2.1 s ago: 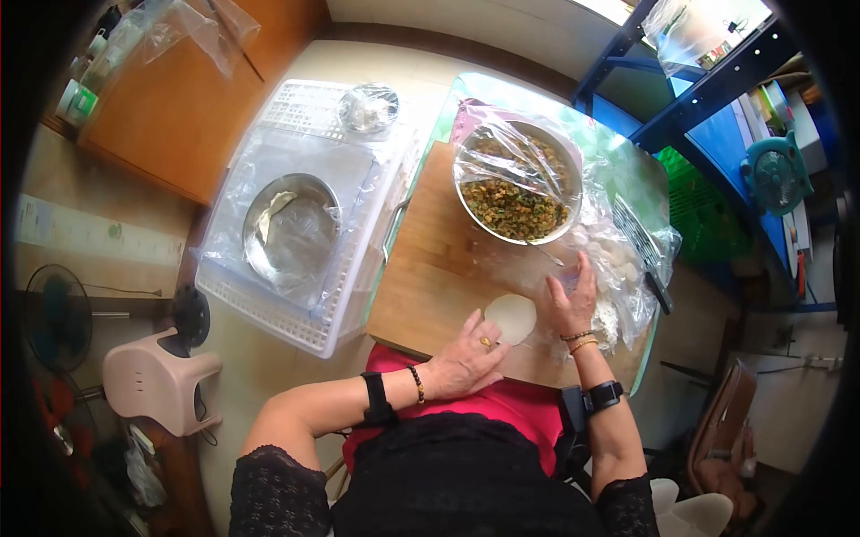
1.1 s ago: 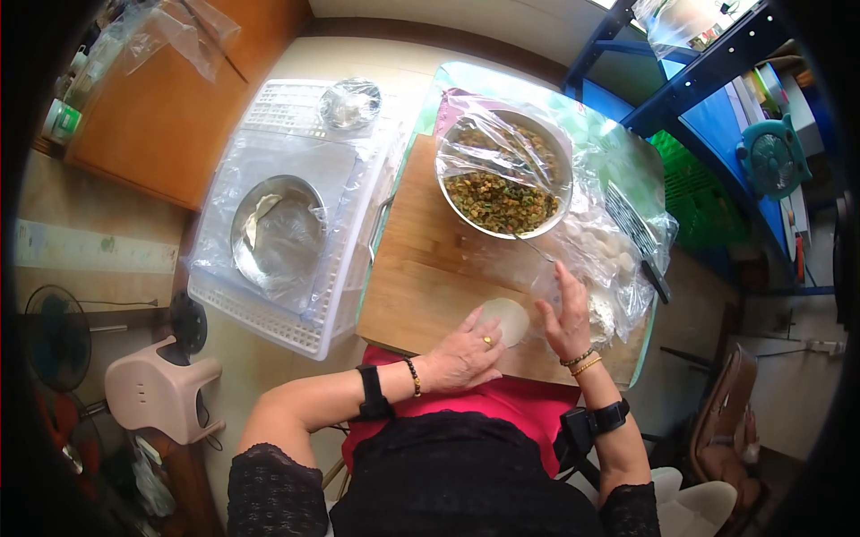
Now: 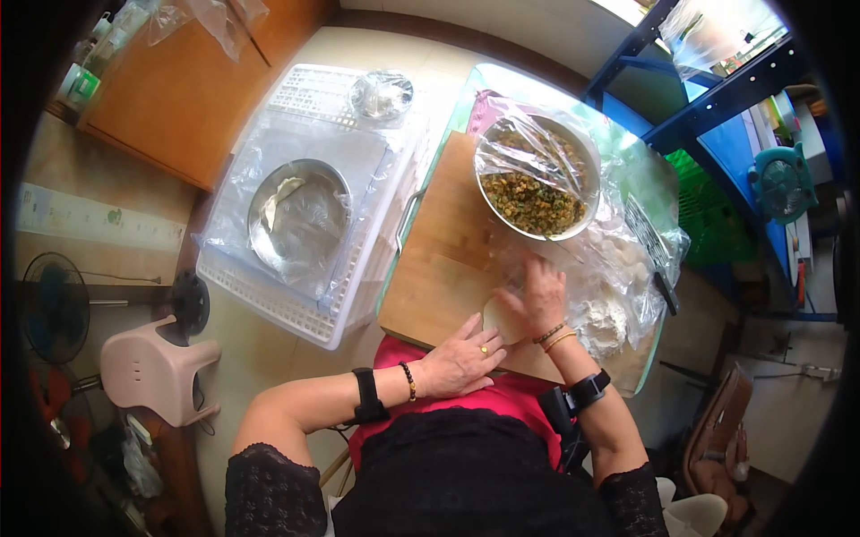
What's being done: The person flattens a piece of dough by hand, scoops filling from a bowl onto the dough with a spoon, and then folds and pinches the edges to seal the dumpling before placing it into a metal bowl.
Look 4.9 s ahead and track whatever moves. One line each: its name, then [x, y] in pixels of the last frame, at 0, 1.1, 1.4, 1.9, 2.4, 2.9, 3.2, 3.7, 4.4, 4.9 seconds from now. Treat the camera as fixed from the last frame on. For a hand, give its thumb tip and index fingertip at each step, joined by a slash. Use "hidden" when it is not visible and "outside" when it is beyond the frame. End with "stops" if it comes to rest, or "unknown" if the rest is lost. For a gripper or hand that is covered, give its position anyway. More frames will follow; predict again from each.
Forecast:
round dough dumpling wrapper: [503, 318] [508, 312] [506, 310] [523, 307] [514, 304] [504, 296] [501, 292] [484, 243] [496, 206] [523, 217]
metal spoon: [558, 247] [558, 247] [558, 247] [558, 247] [553, 241] [586, 219] [579, 219] [567, 245] [579, 235] [566, 239]
small clear glass: [519, 274] [580, 284] stops
left hand: [487, 383]/[504, 353] [460, 313]/[463, 321] [470, 302]/[477, 328] [521, 299]/[536, 301] [516, 292]/[534, 283] [505, 278]/[526, 278] [498, 271]/[520, 275] [476, 219]/[500, 220] [488, 183]/[507, 179] [507, 181]/[535, 190]
right hand: [502, 290]/[524, 252] [489, 342]/[491, 337] [504, 335]/[510, 338] [548, 312]/[562, 316] [555, 250]/[558, 243] [590, 229]/[594, 233] [579, 215]/[575, 225] [590, 242]/[578, 243] [614, 240]/[597, 239] [577, 266]/[585, 253]

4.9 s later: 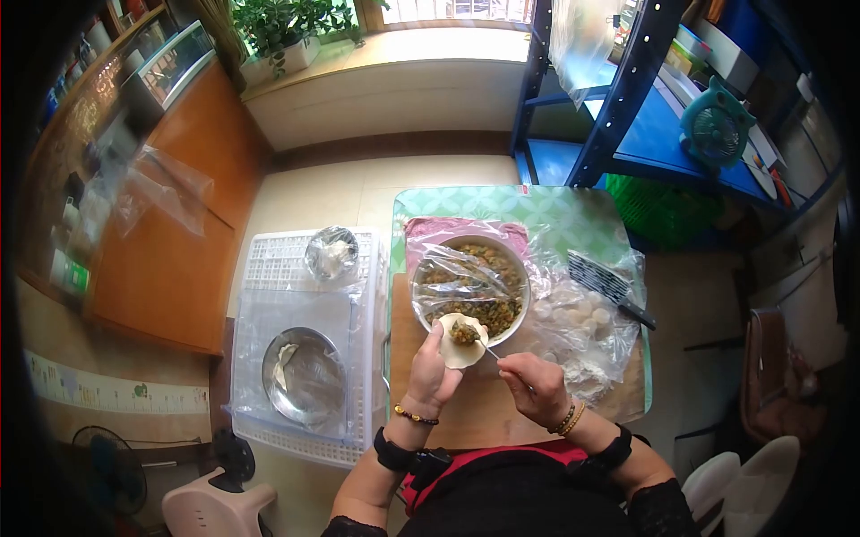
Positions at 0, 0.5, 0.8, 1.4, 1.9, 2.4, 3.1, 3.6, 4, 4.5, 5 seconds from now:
round dough dumpling wrapper: [461, 341] [459, 341] [458, 342] [459, 346] [457, 348] [449, 362] [473, 391] [490, 403] [491, 404] [492, 407] [492, 411]
metal spoon: [492, 353] [494, 355] [492, 357] [487, 362] [492, 371] [503, 342] stops
left hand: [437, 320]/[465, 313] [433, 320]/[466, 314] [432, 319]/[467, 314] [424, 319]/[465, 313] [420, 322]/[465, 316] [412, 338]/[459, 334] [441, 366]/[481, 361] [458, 379]/[497, 373] [461, 382]/[498, 376] [462, 385]/[499, 380] [462, 387]/[502, 387]
right hand: [503, 374]/[503, 364] [502, 383]/[503, 371] [500, 384]/[500, 372] [506, 386]/[498, 376] [513, 397]/[506, 386] [519, 365]/[516, 354] [531, 390]/[533, 385] [516, 389]/[519, 394] [510, 394]/[513, 395] [511, 396]/[511, 395] [507, 403]/[509, 407]

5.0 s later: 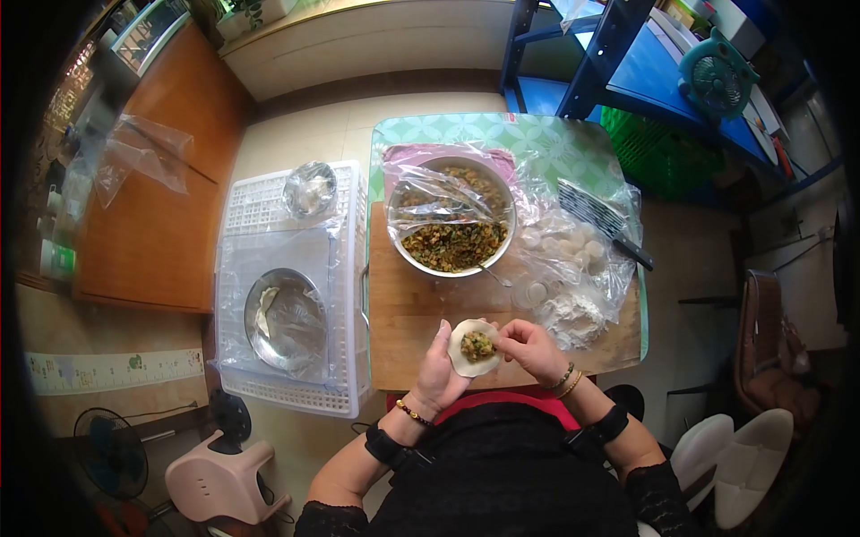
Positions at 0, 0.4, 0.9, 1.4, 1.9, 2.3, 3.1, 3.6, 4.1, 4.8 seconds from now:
round dough dumpling wrapper: [476, 348] [474, 348] [480, 359] [483, 357] [486, 363] [482, 369] [483, 371] [482, 372] [473, 357] [412, 269]
left hand: [443, 319]/[487, 320] [446, 322]/[483, 324] [456, 325]/[493, 340] [456, 326]/[494, 337] [463, 330]/[498, 342] [468, 336]/[495, 348] [461, 328]/[498, 359] [463, 330]/[498, 360] [448, 322]/[489, 343] [379, 249]/[416, 244]
right hand: [492, 338]/[495, 344] [490, 340]/[495, 336] [496, 344]/[502, 342] [498, 338]/[500, 344] [499, 345]/[501, 345] [488, 355]/[493, 350] [491, 350]/[493, 351] [492, 353]/[495, 351] [504, 331]/[505, 323] [477, 267]/[478, 262]

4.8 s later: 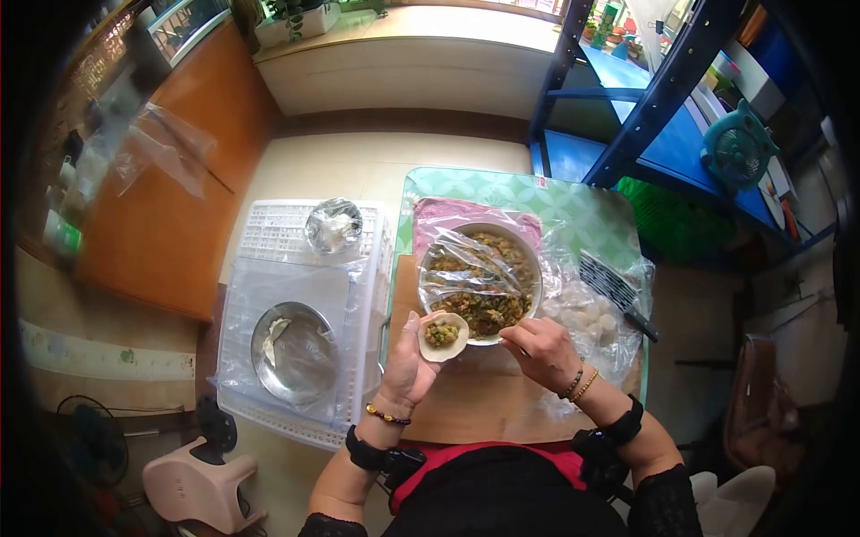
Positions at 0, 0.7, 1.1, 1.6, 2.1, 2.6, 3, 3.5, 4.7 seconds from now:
round dough dumpling wrapper: [442, 336] [460, 323] [466, 325] [458, 324] [449, 324] [442, 328] [462, 335] [463, 341] [451, 357]
metal spoon: [503, 338] [517, 335] [512, 338] [508, 342] [524, 333] [524, 338] [508, 345] [497, 356] [502, 338]
left hand: [412, 313]/[448, 311] [425, 308]/[456, 297] [431, 314]/[459, 301] unknown
right hand: [506, 343]/[508, 339] [549, 322]/[534, 332] [540, 327]/[525, 334] [538, 336]/[523, 339] [556, 328]/[541, 332] [533, 359]/[535, 348] [518, 368]/[519, 356] [514, 384]/[506, 370] [519, 356]/[507, 348]

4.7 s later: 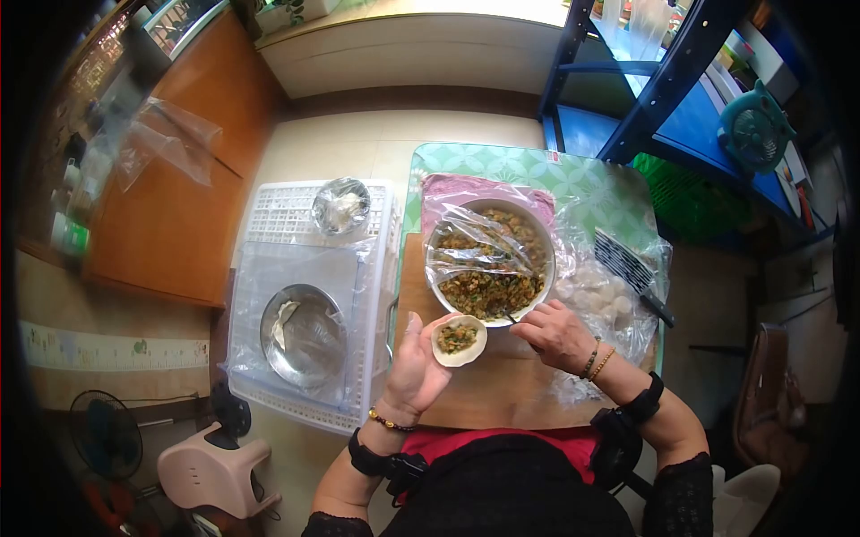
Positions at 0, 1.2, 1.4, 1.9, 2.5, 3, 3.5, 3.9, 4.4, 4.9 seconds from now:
round dough dumpling wrapper: [458, 340] [522, 413] [519, 413] [518, 409] [525, 417] [525, 425] [526, 428] [526, 423] [529, 425] [518, 426]
metal spoon: [512, 320] [525, 333] stops
left hand: [411, 312]/[463, 313] [528, 430]/[535, 397] [528, 426]/[532, 396] [523, 418]/[526, 394] [526, 425]/[535, 404] [529, 436]/[538, 409] [532, 441]/[543, 393] [531, 439]/[543, 414] [536, 438]/[548, 421] [526, 440]/[540, 426]
right hand: [530, 339]/[517, 331] [537, 417]/[540, 409] [533, 417]/[538, 408] [533, 417]/[536, 400] [543, 420]/[550, 410] [541, 428]/[550, 415] [536, 433]/[548, 422] [534, 433]/[543, 424] [536, 428]/[538, 417] [521, 429]/[525, 421]

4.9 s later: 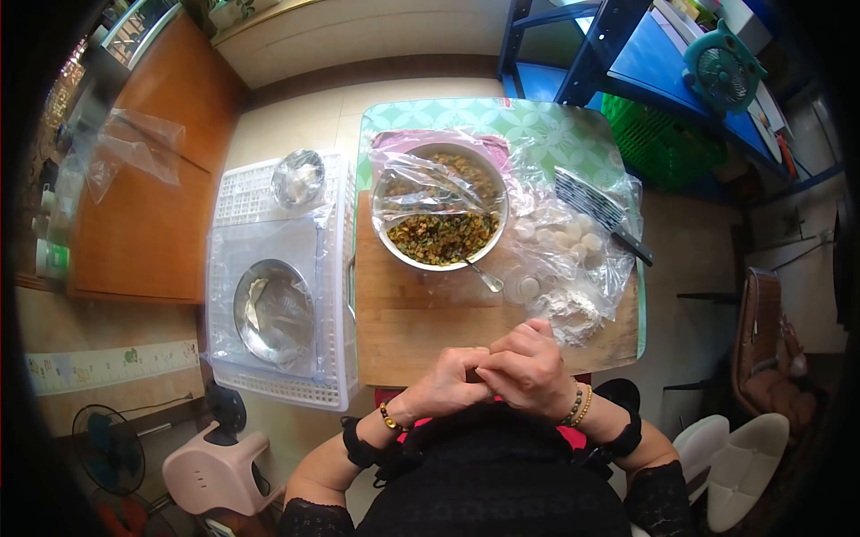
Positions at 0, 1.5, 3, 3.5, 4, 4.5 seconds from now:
round dough dumpling wrapper: [481, 373] [486, 379] [469, 379] [445, 379] [266, 339] [261, 337]
left hand: [493, 389]/[508, 373] [490, 392]/[483, 326] [468, 393]/[477, 366] [457, 390]/[461, 359] [270, 340]/[268, 339] [263, 339]/[260, 342]
right hand: [483, 375]/[485, 365] [506, 386]/[513, 371] [493, 390]/[494, 374] [466, 381]/[466, 369] [429, 373]/[420, 361] [420, 354]/[414, 346]

